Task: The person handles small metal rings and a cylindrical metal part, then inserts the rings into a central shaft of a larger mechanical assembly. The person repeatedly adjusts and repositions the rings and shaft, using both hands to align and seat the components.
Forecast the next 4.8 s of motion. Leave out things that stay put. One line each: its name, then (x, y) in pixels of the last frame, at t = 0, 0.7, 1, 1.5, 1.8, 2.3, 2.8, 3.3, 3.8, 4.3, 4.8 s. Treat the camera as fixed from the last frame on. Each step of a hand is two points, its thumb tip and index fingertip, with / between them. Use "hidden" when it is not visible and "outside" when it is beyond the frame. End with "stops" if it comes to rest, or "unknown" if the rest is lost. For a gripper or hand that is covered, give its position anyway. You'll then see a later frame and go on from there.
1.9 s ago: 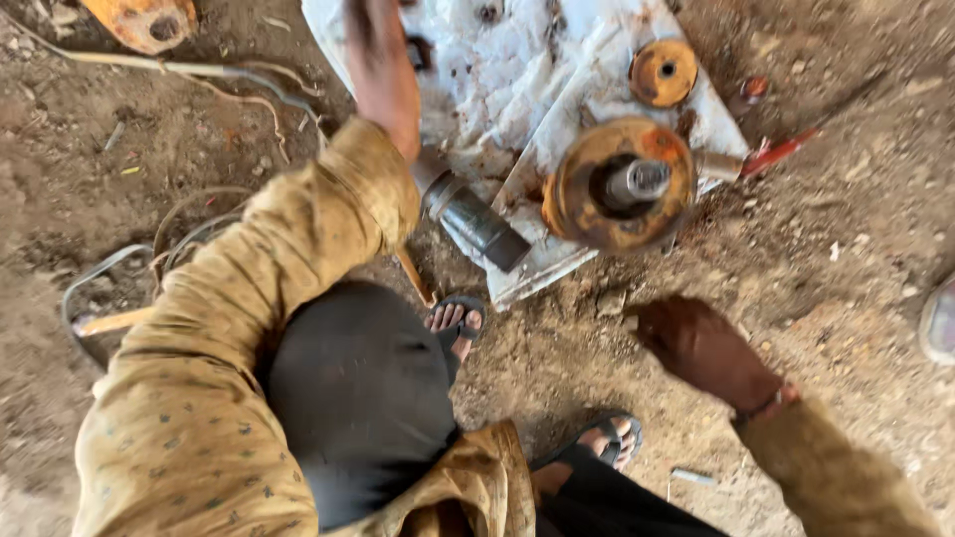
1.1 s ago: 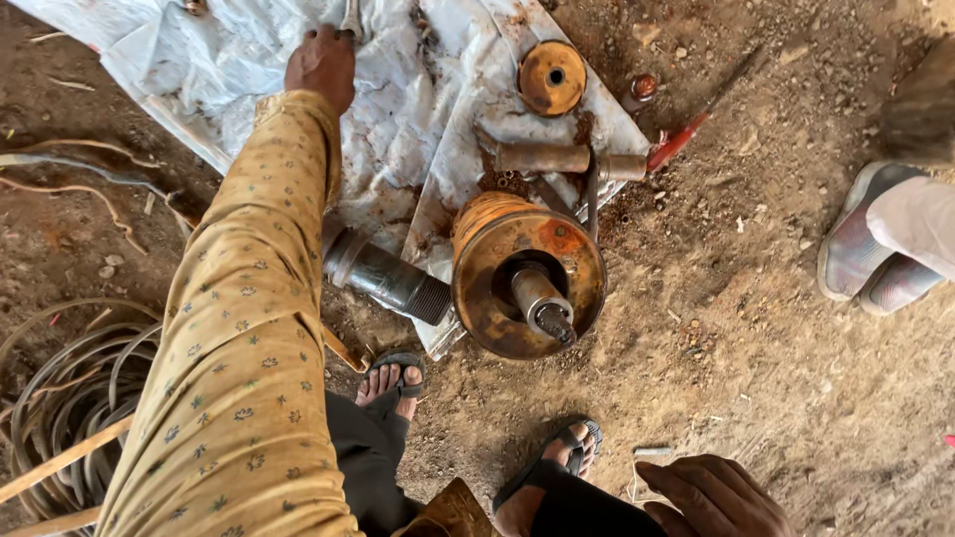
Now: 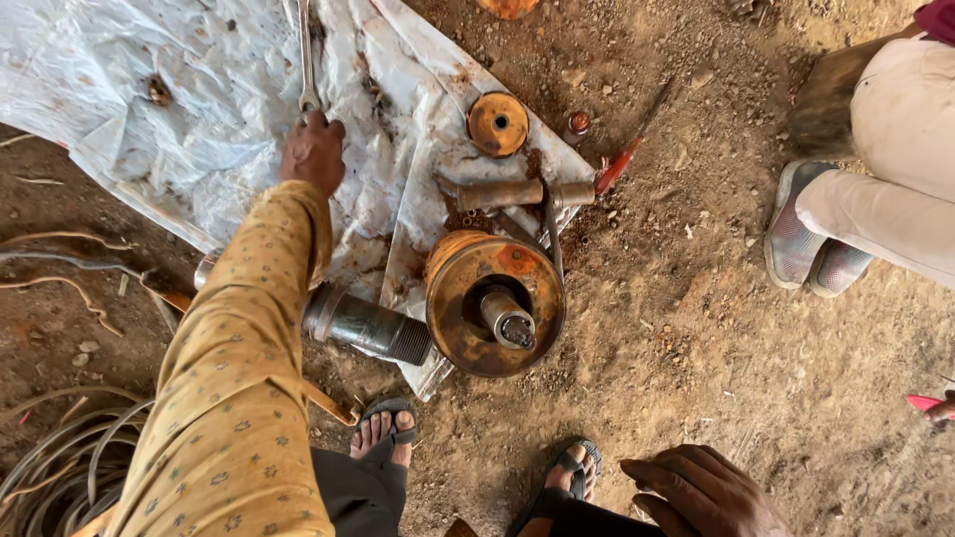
metal hex nut: hidden (594, 196) (654, 327) outside (684, 476) (658, 459) (650, 439) hidden hidden hidden (592, 257)
thin metal washer ring: hidden hidden hidden hidden hidden hidden hidden (566, 397) (510, 346) (503, 336) (509, 344)
left hand: (336, 139)/(349, 118) (568, 229)/(596, 151) outside outside outside/(771, 508) (660, 497)/(726, 497) (646, 479)/(638, 416) (546, 393)/(541, 315) (478, 334)/(470, 316) (469, 323)/(462, 304) (480, 309)/(464, 255)
right hand: (635, 492)/(629, 463) (612, 461)/(603, 431) (620, 452)/(614, 425) (760, 478)/(712, 447) (687, 438)/(661, 412) (656, 424)/(644, 391) (648, 464)/(661, 439) (625, 245)/(629, 225) (538, 282)/(526, 246) (569, 256)/(570, 227) (585, 277)/(634, 213)

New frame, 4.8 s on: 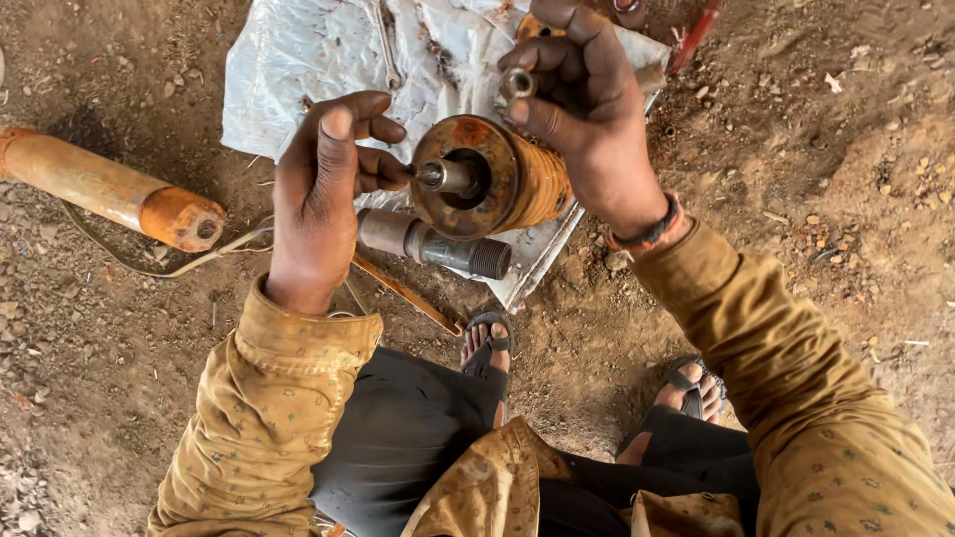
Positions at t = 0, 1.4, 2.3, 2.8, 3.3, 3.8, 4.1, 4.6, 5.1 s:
metal hex nut: (518, 84) (421, 156) (425, 162) (425, 165) (427, 167) stops
left hand: (335, 120)/(381, 107) (257, 115)/(266, 101) (312, 144)/(333, 118) (343, 157)/(378, 158) (347, 143)/(379, 160) (339, 155)/(384, 156) (340, 152)/(388, 147) (331, 151)/(387, 136) (321, 156)/(386, 125)
right hand: (519, 108)/(547, 21) (436, 173)/(418, 71) (442, 177)/(432, 78) (434, 186)/(435, 87) (434, 192)/(433, 115) (426, 193)/(429, 120) (427, 193)/(428, 118) (430, 190)/(426, 109) (421, 184)/(418, 109)

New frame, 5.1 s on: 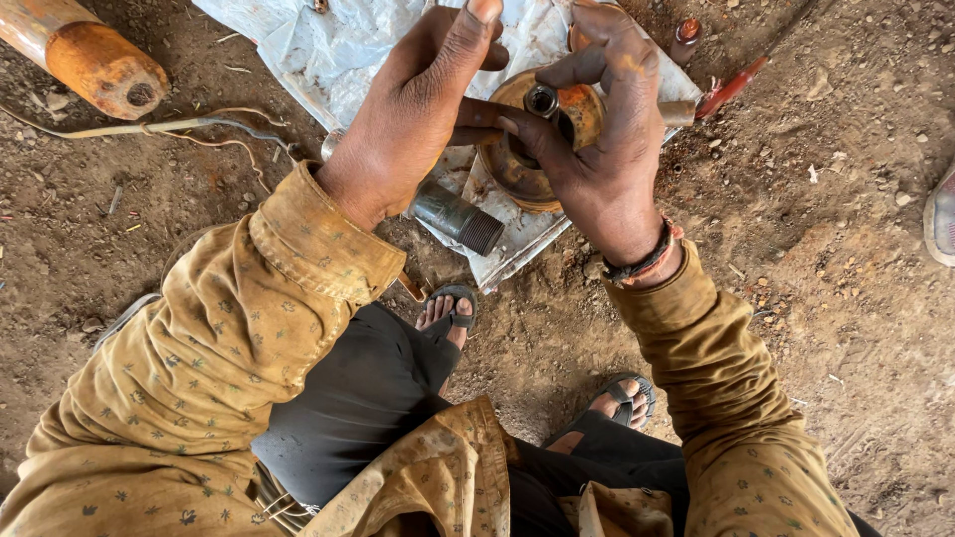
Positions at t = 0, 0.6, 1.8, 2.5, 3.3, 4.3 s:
left hand: (464, 25)/(504, 31) (466, 32)/(495, 21) (466, 36)/(495, 6) (463, 39)/(492, 23) (467, 35)/(493, 32) (464, 43)/(487, 23)
right hand: (510, 114)/(587, 20) (522, 139)/(540, 78) (507, 137)/(559, 70) (508, 135)/(555, 80) (510, 136)/(542, 81) (516, 130)/(546, 91)

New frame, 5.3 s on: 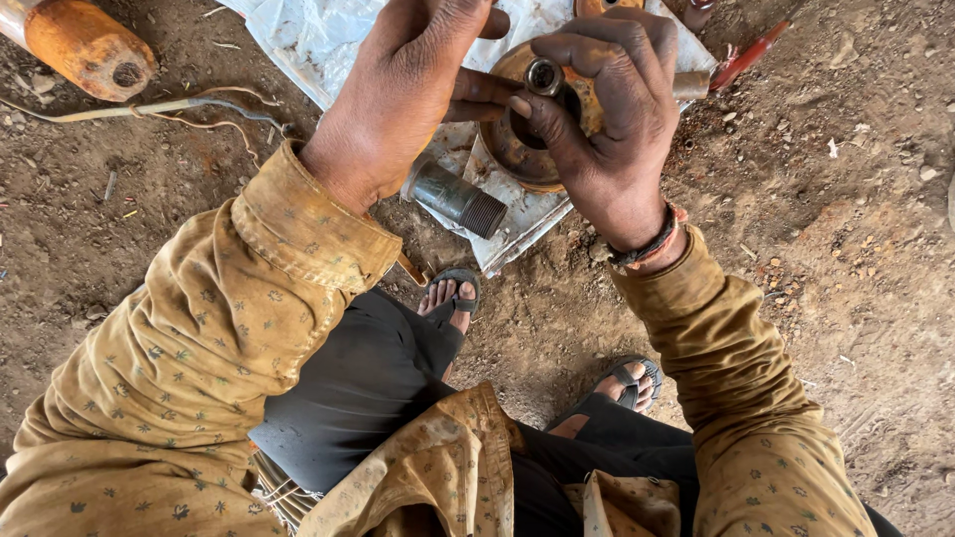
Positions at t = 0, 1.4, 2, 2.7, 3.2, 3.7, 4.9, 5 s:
metal hex nut: (543, 76) (540, 73) (541, 73) (600, 36) (601, 38) (602, 38) (610, 36) (612, 39)
left hand: (464, 4)/outside (461, 8)/outside (466, 2)/outside (605, 116)/(620, 55) (616, 116)/(628, 40) (618, 121)/(630, 42) (612, 122)/(626, 43) (608, 122)/(626, 44)
right hand: (507, 103)/(547, 51) (517, 103)/(533, 42) (538, 96)/(534, 36) (605, 69)/(591, 8) (622, 49)/(584, 19) (613, 76)/(593, 1) (606, 83)/(607, 1) (610, 98)/outside

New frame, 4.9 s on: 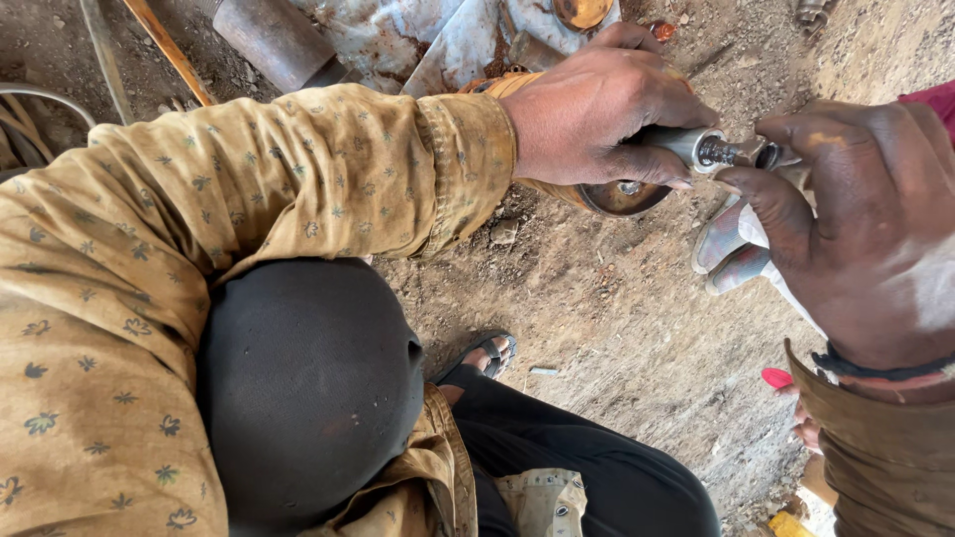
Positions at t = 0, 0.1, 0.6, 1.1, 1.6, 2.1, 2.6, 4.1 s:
metal hex nut: (760, 155) (757, 157) (743, 156) (731, 160) (726, 159) (716, 153) (710, 154) (709, 165)
left hand: (673, 198)/(712, 132) (672, 196)/(713, 134) (661, 191)/(701, 137) (651, 194)/(694, 131) (648, 189)/(692, 124) (635, 188)/(680, 122) (629, 188)/(668, 122) (623, 188)/(666, 131)
right hand: (725, 186)/(782, 129) (718, 198)/(788, 130) (700, 184)/(774, 155) (679, 198)/(767, 173) (677, 177)/(729, 128) (650, 175)/(736, 160) (664, 158)/(714, 144) (636, 180)/(717, 152)

